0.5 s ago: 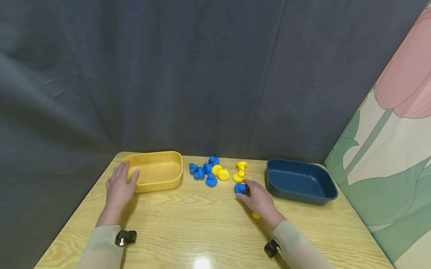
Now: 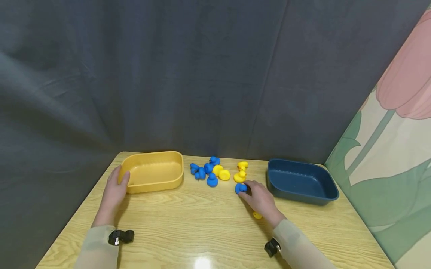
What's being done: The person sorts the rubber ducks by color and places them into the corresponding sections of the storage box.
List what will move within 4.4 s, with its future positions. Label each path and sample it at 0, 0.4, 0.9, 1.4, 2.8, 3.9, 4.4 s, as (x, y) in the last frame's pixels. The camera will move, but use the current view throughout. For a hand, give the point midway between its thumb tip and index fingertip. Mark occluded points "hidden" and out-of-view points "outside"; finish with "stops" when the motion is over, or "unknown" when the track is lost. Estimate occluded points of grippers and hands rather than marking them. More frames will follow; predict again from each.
yellow plastic tray: (152, 172) (152, 172) (154, 174) (154, 174) (155, 174) hidden (162, 173)
blue rubber duck: (241, 188) (241, 188) (232, 180) (202, 174) (176, 175) (178, 184) (178, 184)
right hand: (246, 189) (246, 189) (237, 181) (210, 174) (182, 173) (209, 171) (215, 176)

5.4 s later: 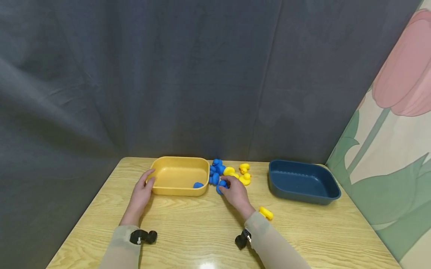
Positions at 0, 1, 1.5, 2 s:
blue rubber duck: (222, 186) (209, 176) (199, 173) (193, 172)
right hand: (225, 183) (214, 171) (205, 170) (206, 168)

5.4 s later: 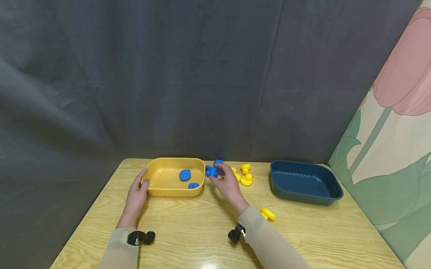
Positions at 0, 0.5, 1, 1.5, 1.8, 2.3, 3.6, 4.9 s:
blue rubber duck: (213, 173) (205, 171) (199, 173) (197, 179) stops
blue rubber duck: (208, 169) (208, 169) (208, 169) (208, 169) (208, 169) (208, 169) (209, 175) (212, 183)
right hand: (217, 171) (208, 171) (204, 170) (213, 169) (215, 168) (213, 169) (213, 175) (215, 184)

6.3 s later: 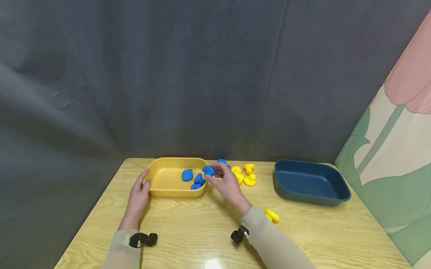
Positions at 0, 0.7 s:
blue rubber duck: (209, 171) (201, 166)

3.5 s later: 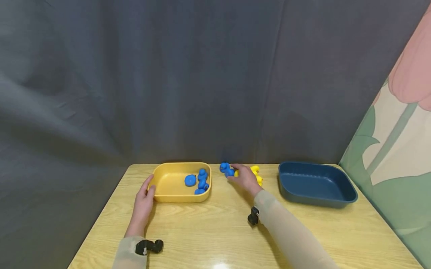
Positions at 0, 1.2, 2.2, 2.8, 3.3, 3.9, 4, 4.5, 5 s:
blue rubber duck: (230, 172) (230, 169) (224, 169) (210, 178) (202, 183) (181, 193) stops
right hand: (235, 171) (236, 169) (228, 169) (214, 176) (205, 181) (201, 182) (201, 181) (211, 174) (225, 165)

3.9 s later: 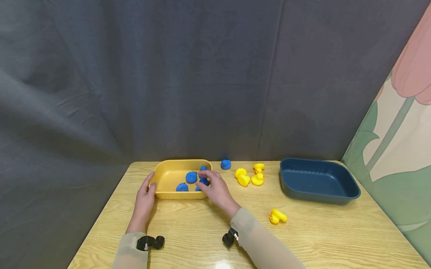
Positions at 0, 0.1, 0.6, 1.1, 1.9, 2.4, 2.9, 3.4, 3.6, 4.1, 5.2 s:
blue rubber duck: (226, 164) (226, 164) (226, 164) (226, 164) (224, 165) (222, 167) (222, 170) (222, 172) (221, 174) (223, 172) (206, 172)
right hand: (202, 179) (202, 179) (212, 171) (226, 162) (223, 164) (224, 167) (223, 169) (223, 173) (223, 174) (225, 172) (207, 171)

